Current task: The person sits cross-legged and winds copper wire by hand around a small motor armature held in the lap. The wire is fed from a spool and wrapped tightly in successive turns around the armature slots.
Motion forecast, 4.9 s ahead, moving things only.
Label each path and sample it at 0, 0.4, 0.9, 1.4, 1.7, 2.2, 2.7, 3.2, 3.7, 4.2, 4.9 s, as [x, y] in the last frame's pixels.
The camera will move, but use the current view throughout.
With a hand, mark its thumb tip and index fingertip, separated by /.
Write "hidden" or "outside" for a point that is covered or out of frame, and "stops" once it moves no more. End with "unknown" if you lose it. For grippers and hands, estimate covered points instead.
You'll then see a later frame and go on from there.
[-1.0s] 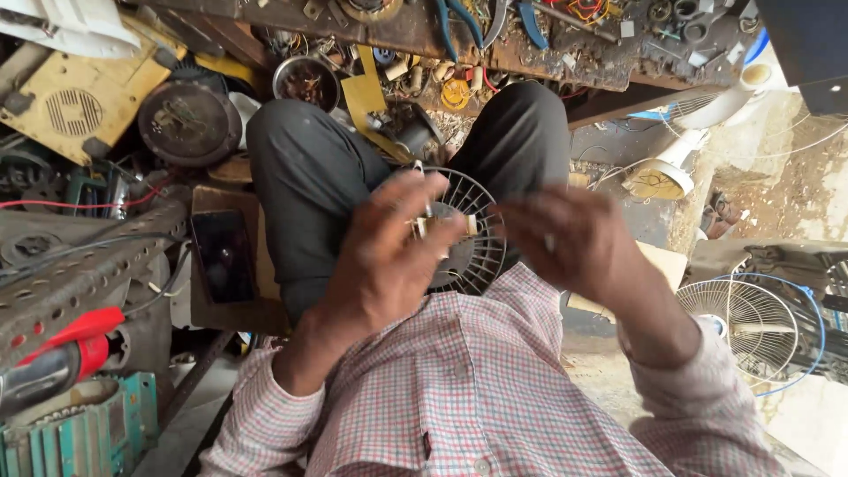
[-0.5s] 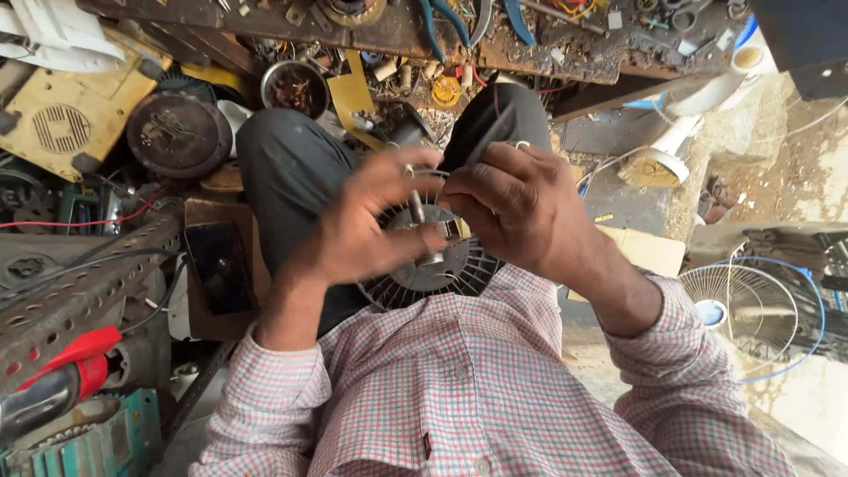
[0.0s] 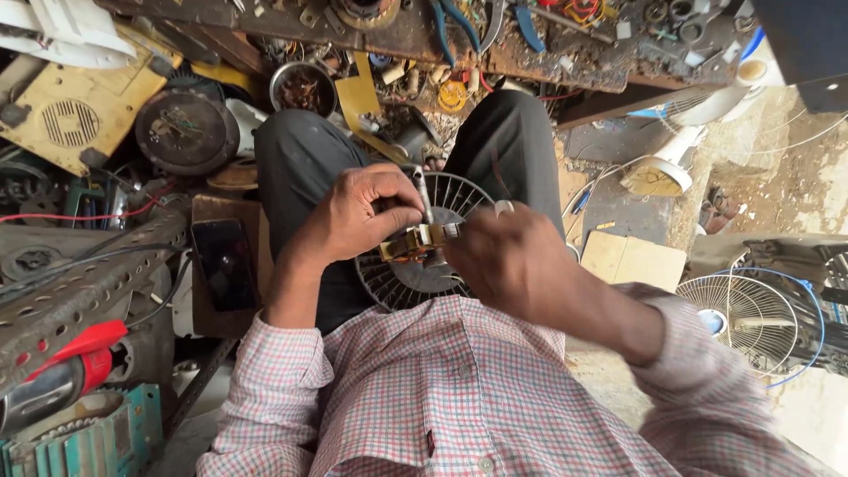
thin copper wire: [448, 241] [465, 222] [467, 279] [435, 249] [457, 195] [537, 234] [448, 153] [441, 171] [476, 202] [470, 203] [432, 227]
small fan motor with round black grille: [427, 241] [432, 237] [432, 236] [422, 239] [437, 234] [431, 236] [435, 235] [443, 234] [433, 231] [437, 235] [422, 237]
left hand: [421, 207]/[417, 201] [442, 266]/[438, 252] [444, 213]/[451, 199] [455, 195]/[450, 187] [443, 253]/[438, 241] [458, 253]/[458, 237] [453, 195]/[433, 183] [440, 231]/[438, 223] [450, 256]/[451, 230] [459, 216]/[454, 204] [456, 190]/[447, 185]
right hand: [452, 271]/[455, 266] [482, 223]/[480, 217] [470, 267]/[488, 252] [454, 250]/[457, 244] [468, 196]/[469, 188] [536, 219]/[547, 211] [463, 171]/[466, 169] [459, 175]/[459, 166] [477, 211]/[475, 203] [493, 210]/[499, 203] [464, 228]/[462, 224]

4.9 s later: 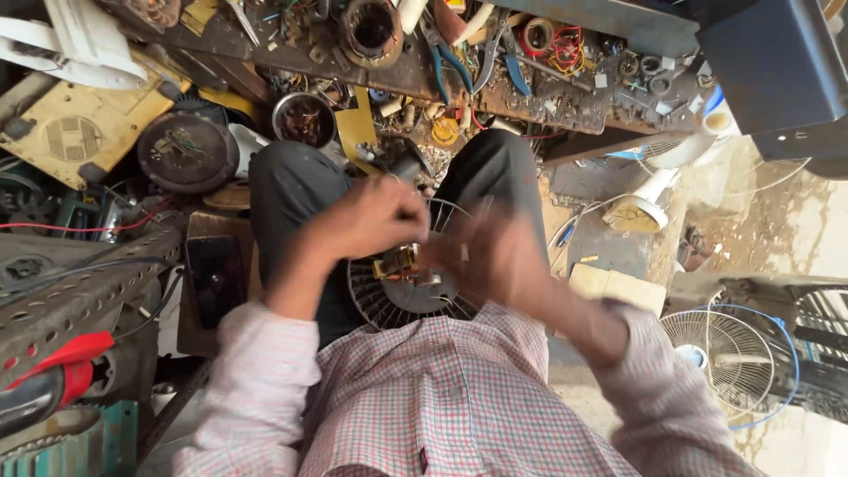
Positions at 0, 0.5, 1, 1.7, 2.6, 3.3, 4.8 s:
thin copper wire: [423, 253] [441, 197] [476, 217] [448, 191] [435, 178] [439, 185] [440, 188]
small fan motor with round black grille: [413, 262] [431, 261] [426, 257] stops
left hand: [447, 219]/[439, 214] [437, 215]/[432, 210] [445, 290]/[443, 275] [436, 214]/[429, 204] [440, 219]/[431, 211] [443, 199]/[432, 187] [438, 218]/[425, 207]
right hand: [453, 256]/[452, 252] [452, 197]/[453, 195] [479, 213]/[488, 203] [465, 171]/[473, 164] [447, 188]/[447, 184] [447, 187]/[451, 183] [441, 213]/[446, 215]

